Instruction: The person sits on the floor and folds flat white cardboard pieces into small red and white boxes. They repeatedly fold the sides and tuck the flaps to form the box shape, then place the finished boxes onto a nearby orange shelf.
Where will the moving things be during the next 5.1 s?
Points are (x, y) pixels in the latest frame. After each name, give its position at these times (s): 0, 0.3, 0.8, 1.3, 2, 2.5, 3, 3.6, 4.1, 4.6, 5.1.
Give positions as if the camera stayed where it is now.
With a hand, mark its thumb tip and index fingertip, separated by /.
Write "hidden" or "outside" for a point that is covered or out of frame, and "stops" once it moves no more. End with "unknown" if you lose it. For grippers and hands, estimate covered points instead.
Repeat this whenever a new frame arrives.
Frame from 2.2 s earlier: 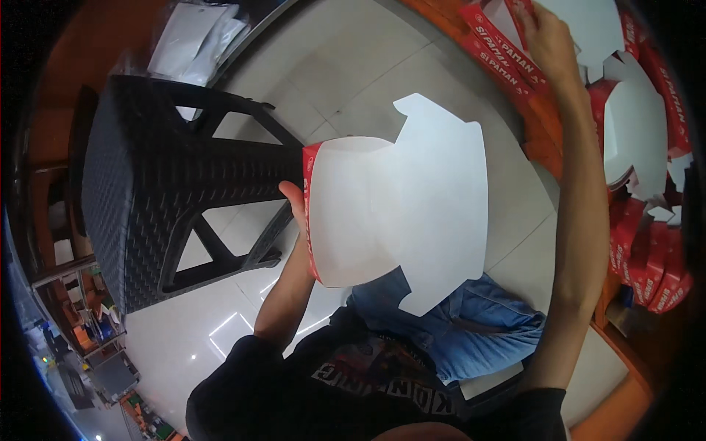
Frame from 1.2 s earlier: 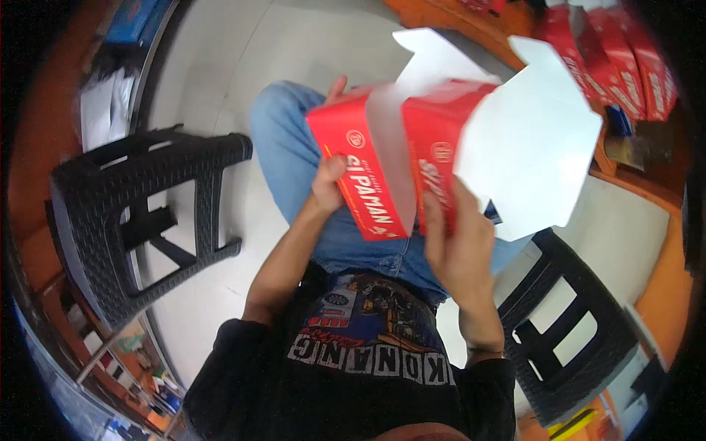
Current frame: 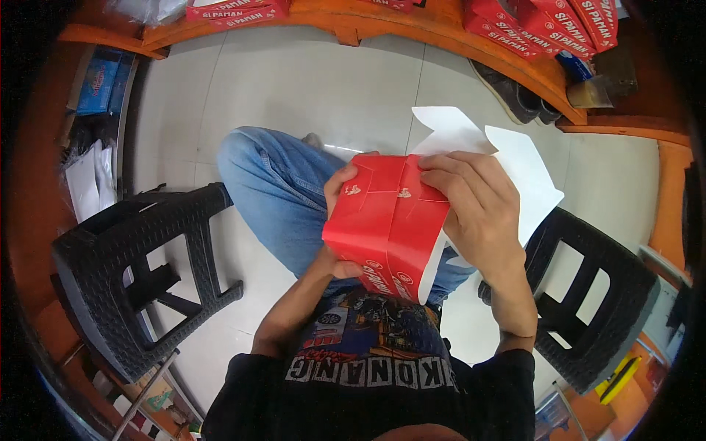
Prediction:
red and white Si Paman box: (362, 220) (371, 223) (376, 226) (386, 233) (403, 200) (352, 149) (333, 149) (336, 151) (331, 142) (351, 160) (425, 236)
red and white Si Paman box: (421, 220) (427, 225) (430, 229) (441, 238) (448, 193) (402, 134) (393, 137) (393, 138) (389, 127) (391, 133) (438, 209)
left hand: (363, 282)/(348, 170) (380, 287)/(348, 192) (388, 288)/(350, 196) (395, 293)/(361, 205) (404, 237)/(391, 177) (341, 162)/(376, 148) (337, 187)/(360, 157) (341, 180)/(362, 155) (333, 178)/(354, 147) (362, 193)/(378, 171) (380, 184)/(402, 167)
right hand: (439, 193)/(432, 177) (441, 203)/(434, 188) (434, 203)/(426, 188) (436, 225)/(432, 197) (437, 128)/(424, 100) (448, 193)/(436, 178) (449, 198)/(439, 184) (443, 192)/(438, 182) (436, 195)/(425, 181) (396, 238)/(416, 194) (496, 252)/(477, 239)

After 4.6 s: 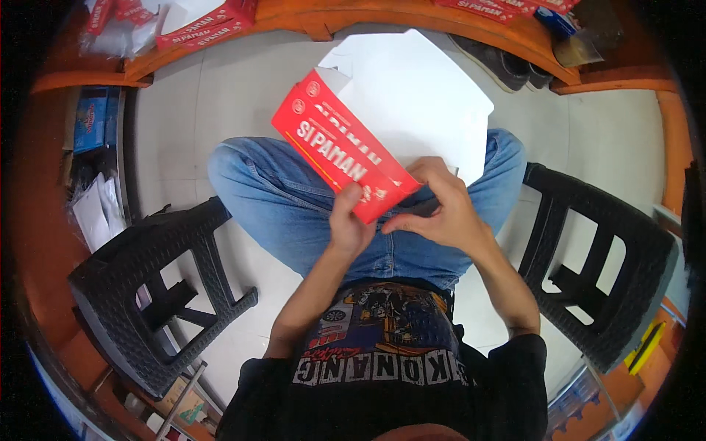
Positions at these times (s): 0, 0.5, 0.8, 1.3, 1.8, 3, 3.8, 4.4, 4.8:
red and white Si Paman box: (333, 154) (422, 221) (454, 236) (448, 252) (452, 259) (462, 242) (433, 199) (282, 157) (230, 213)
red and white Si Paman box: (370, 121) (431, 190) (456, 207) (455, 217) (459, 226) (467, 215) (458, 171) (312, 120) (252, 180)
red and white Si Paman box: (201, 15) (201, 15) (201, 15) (201, 15) (201, 15) (201, 15) (201, 15) (201, 15) (175, 13)
left hand: (349, 186)/(365, 161) (365, 174)/(390, 154) (405, 191)/(412, 188) (429, 252)/(421, 195) (428, 269)/(430, 201) (430, 212)/(418, 212) (401, 167)/(398, 149) (281, 140)/(283, 121) (216, 201)/(210, 180)
right hand: (390, 226)/(404, 179) (497, 229)/(479, 217) (525, 228)/(500, 226) (489, 249)/(498, 249) (499, 255)/(501, 260) (508, 234)/(514, 207) (482, 223)/(479, 229) (335, 179)/(333, 175) (196, 28)/(194, 12)

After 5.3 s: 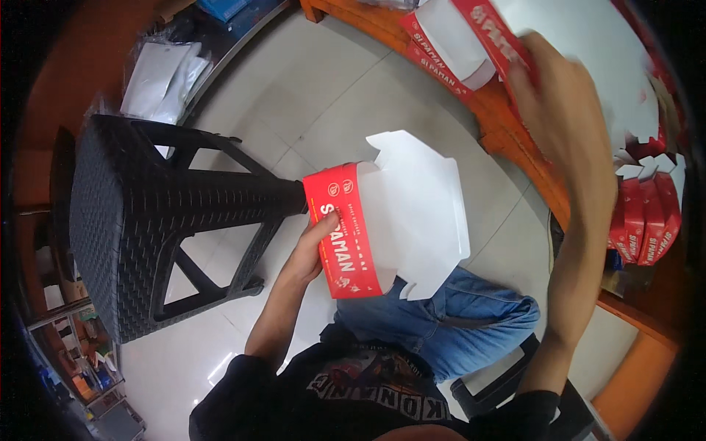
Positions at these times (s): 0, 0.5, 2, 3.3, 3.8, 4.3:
red and white Si Paman box: (336, 237) (377, 263) (369, 273) (379, 266) (389, 272) (387, 276)
red and white Si Paman box: (381, 224) (406, 252) (390, 265) (399, 259) (408, 265) (403, 257)
red and white Si Paman box: (529, 50) (467, 241) (452, 258) (447, 255) (451, 260) (428, 229)
left hand: (330, 214)/(339, 205) (388, 248)/(365, 204) (378, 241)/(391, 224) (386, 230)/(399, 219) (392, 229)/(412, 224) (376, 245)/(370, 220)
right hand: (516, 68)/(519, 63) (437, 289)/(438, 269) (500, 324)/(500, 290) (470, 303)/(470, 295) (458, 323)/(457, 309) (445, 303)/(450, 278)

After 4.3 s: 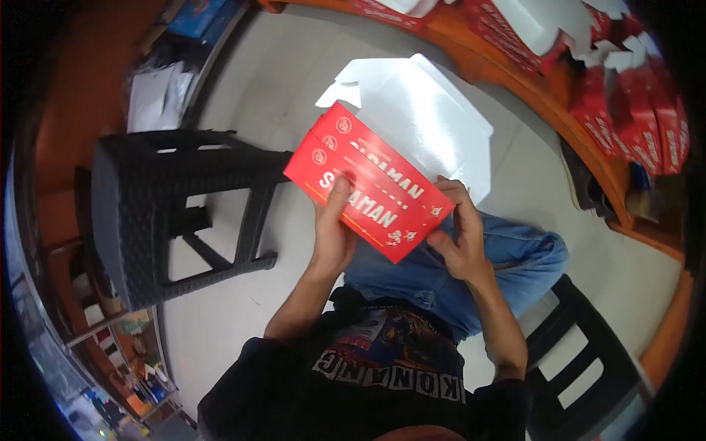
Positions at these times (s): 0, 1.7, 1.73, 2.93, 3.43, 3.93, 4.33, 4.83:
red and white Si Paman box: (359, 209) (327, 223) (329, 222) (391, 251) (399, 255) (402, 232) (400, 216) (406, 210)
red and white Si Paman box: (372, 187) (346, 209) (348, 207) (413, 259) (422, 264) (426, 228) (423, 210) (429, 204)
red and white Si Paman box: (392, 154) (369, 186) (371, 188) (435, 265) (441, 273) (446, 223) (441, 202) (447, 197)
red and white Si Paman box: hidden (408, 129) (409, 139) (482, 272) (484, 285) (490, 211) (484, 201) (482, 193)
left hand: (340, 180)/(339, 162) (323, 216)/(322, 176) (326, 217)/(325, 176) (395, 307)/(404, 216) (403, 315)/(415, 221) (403, 211)/(420, 192) (402, 186)/(418, 180) (409, 184)/(422, 177)
right hand: (425, 229)/(431, 204) (412, 158)/(408, 134) (408, 182)/(403, 158) (493, 253)/(497, 236) (482, 246)/(492, 230) (515, 278)/(507, 252) (503, 258)/(507, 251) (482, 273)/(483, 246)

